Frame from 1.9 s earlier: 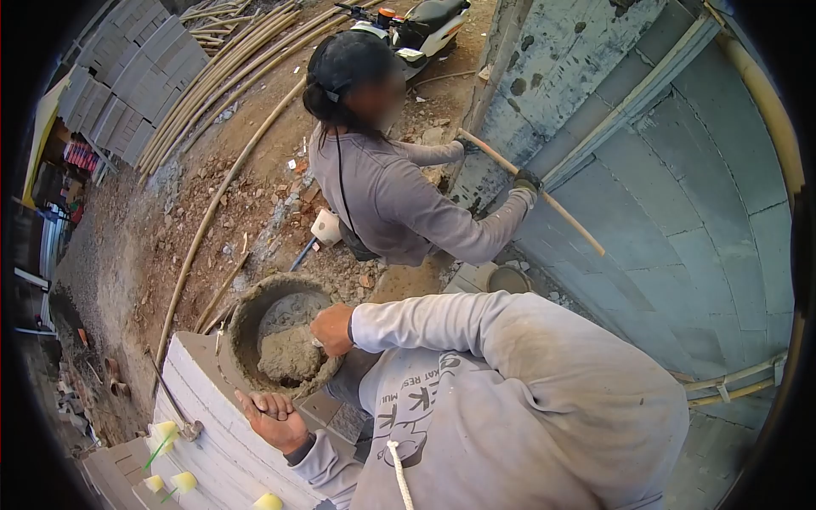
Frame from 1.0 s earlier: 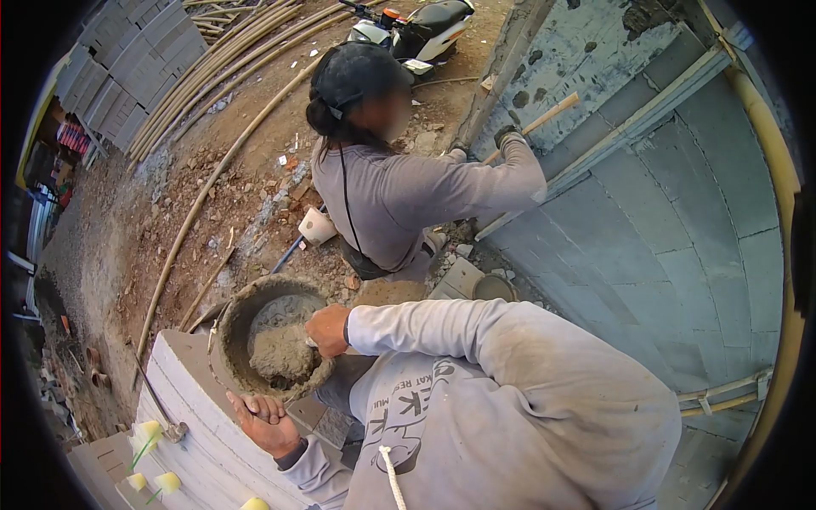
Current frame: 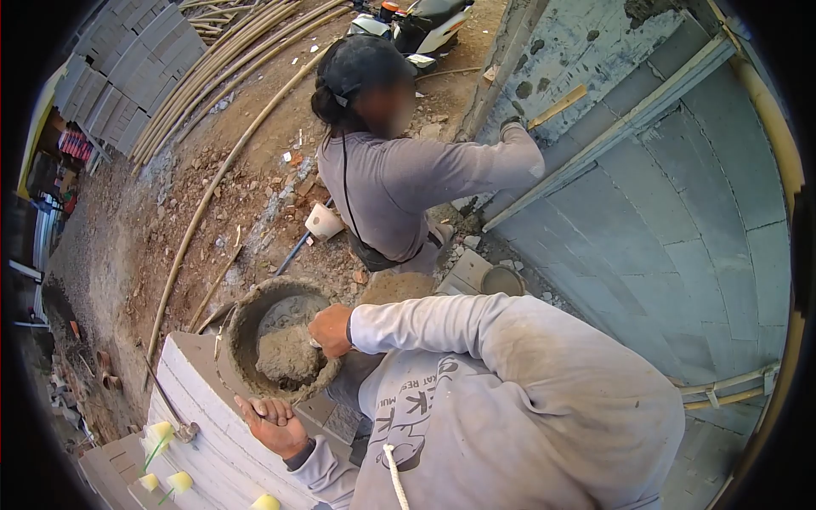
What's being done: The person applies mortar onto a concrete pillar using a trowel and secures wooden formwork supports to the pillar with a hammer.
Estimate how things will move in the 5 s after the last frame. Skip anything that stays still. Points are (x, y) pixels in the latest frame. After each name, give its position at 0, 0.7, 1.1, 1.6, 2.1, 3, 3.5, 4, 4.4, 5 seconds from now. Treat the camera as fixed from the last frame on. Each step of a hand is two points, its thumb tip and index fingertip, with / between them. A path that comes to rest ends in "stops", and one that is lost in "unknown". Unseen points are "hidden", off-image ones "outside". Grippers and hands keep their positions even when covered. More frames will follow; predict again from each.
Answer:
mortar-crusted bucket with wire handle: (286, 339) (251, 387) (250, 407) (167, 488) (173, 481) (202, 424) stops
steel trowel with wooden handle: (310, 344) (281, 361) hidden hidden hidden (169, 415) stops
left hand: (235, 401)/(261, 415) (250, 414)/(287, 419) (251, 426)/(293, 423) outside/(130, 484) outside/(175, 505) (177, 451)/(179, 460) stops
right hand: (333, 345)/(330, 339) (252, 367)/(263, 378) (218, 386)/(237, 411) (101, 477)/(126, 493) (128, 504)/(147, 498) (477, 285)/(485, 288) (475, 296)/(485, 298) (489, 307)/(497, 310) (513, 328)/(522, 337) (504, 326)/(513, 330)

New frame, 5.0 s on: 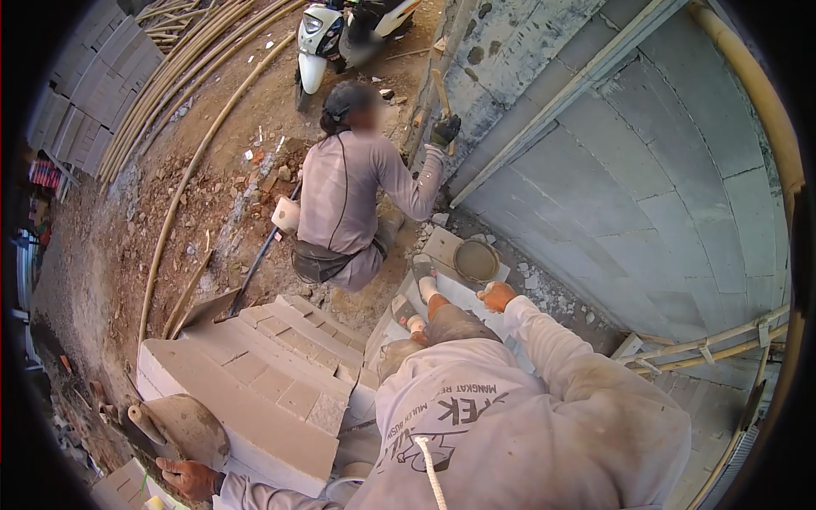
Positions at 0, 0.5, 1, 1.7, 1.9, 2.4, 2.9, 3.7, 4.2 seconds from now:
left hand: (157, 457)/(161, 467) (158, 453)/(167, 464) (155, 459)/(172, 465) (158, 462)/(177, 466) (159, 461)/(177, 465) (157, 453)/(159, 462) (158, 459)/(173, 464) (156, 453)/(159, 463) (160, 459)/(168, 465)

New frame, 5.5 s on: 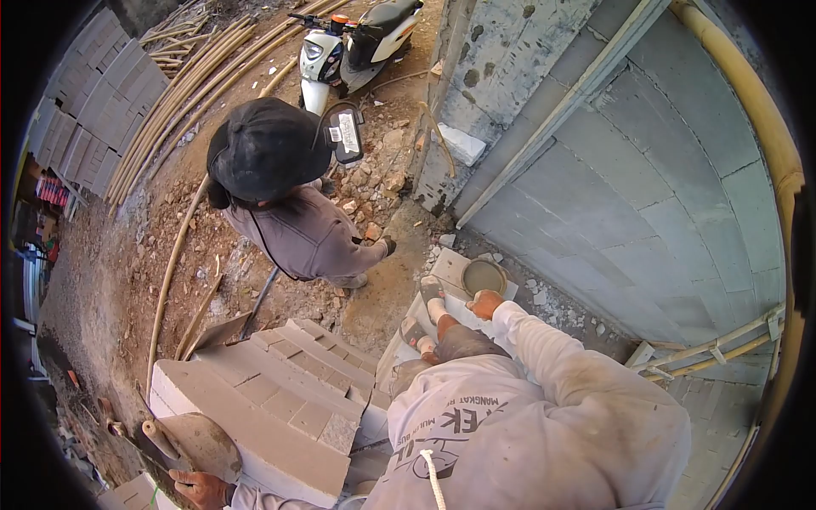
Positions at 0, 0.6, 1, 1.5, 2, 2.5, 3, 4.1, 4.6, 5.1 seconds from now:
mortar-crusted bucket with wire handle: (185, 451) (185, 452) (187, 451) (187, 450) (187, 450) (187, 450) (188, 451) (186, 461) (181, 464) (173, 481)
right hand: (466, 304)/(479, 308) (466, 302)/(478, 307) (466, 306)/(477, 307) (464, 307)/(476, 308) (464, 308)/(476, 310) (466, 307)/(477, 309) (463, 307)/(474, 307) (465, 308)/(473, 307) (466, 307)/(473, 307) (458, 297)/(462, 300)

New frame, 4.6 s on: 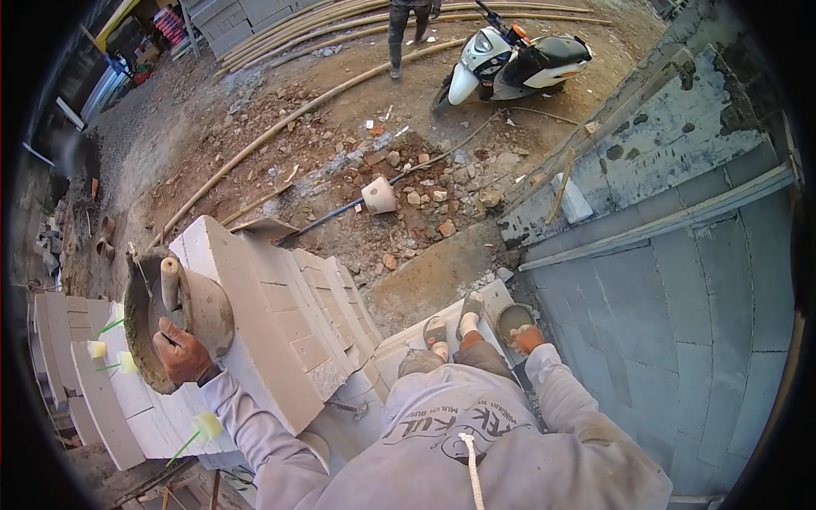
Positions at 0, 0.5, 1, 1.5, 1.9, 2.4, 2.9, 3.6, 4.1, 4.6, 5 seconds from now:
mortar-crusted bucket with wire handle: (177, 319) (156, 330) (162, 327) (188, 308) (181, 275) (174, 316) (145, 331) (147, 329) (143, 338) (151, 333) (176, 313)
steel trowel with wooden handle: (170, 293) (170, 293) (170, 293) (170, 293) (170, 293) (170, 293) (170, 293) (159, 294) (161, 282) (150, 287) (181, 285)
left hand: (165, 318)/(172, 336) (165, 318)/(173, 337) (162, 317)/(172, 337) (156, 321)/(169, 337) (185, 289)/(190, 305) (163, 311)/(165, 324) (159, 320)/(169, 335) (157, 325)/(168, 336) (126, 354)/(148, 353) (125, 359)/(147, 354) (128, 352)/(142, 344)
right hand: (509, 336)/(513, 339) (509, 324)/(510, 328) (486, 301)/(492, 308) (514, 283)/(525, 289) (524, 278)/(531, 284) (525, 282)/(534, 286) (209, 244)/(205, 227) (159, 284)/(162, 263) (163, 241)/(174, 247) (182, 256)/(187, 264) (218, 263)/(224, 269)

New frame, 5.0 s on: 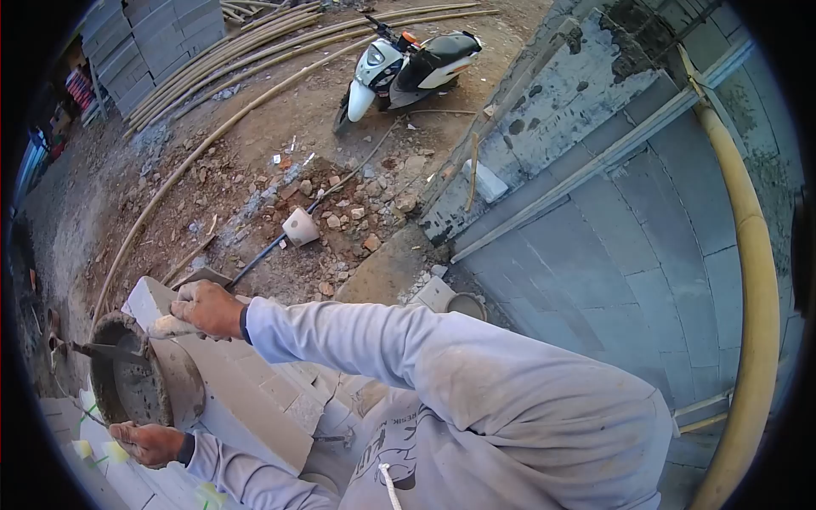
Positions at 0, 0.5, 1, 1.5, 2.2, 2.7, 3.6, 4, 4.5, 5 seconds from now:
mortar-crusted bucket with wire handle: (144, 376) (149, 373) (156, 311) hidden hidden hidden hidden hidden hidden hidden
steel trowel with wooden handle: (143, 342) (367, 203) (576, 74) (593, 58) (591, 52) (640, 50) (637, 58) (652, 35) (645, 39) (646, 39)
left hand: (111, 428)/(121, 419) (112, 422)/(116, 422) (239, 277)/(229, 286) (278, 226)/(264, 238) (293, 219)/(274, 231) (300, 220)/(279, 229) (308, 231)/(281, 239) (310, 225)/(284, 234) (311, 229)/(281, 238) (271, 252)/(240, 263)
right hand: (174, 308)/(181, 314) (415, 264)/(400, 238) (592, 92)/(599, 82) (614, 70)/(620, 66) (612, 63)/(618, 60) (659, 74)/(667, 72) (655, 74)/(663, 74) (668, 57)/(674, 62) (668, 54)/(670, 54) (666, 52)/(670, 52)

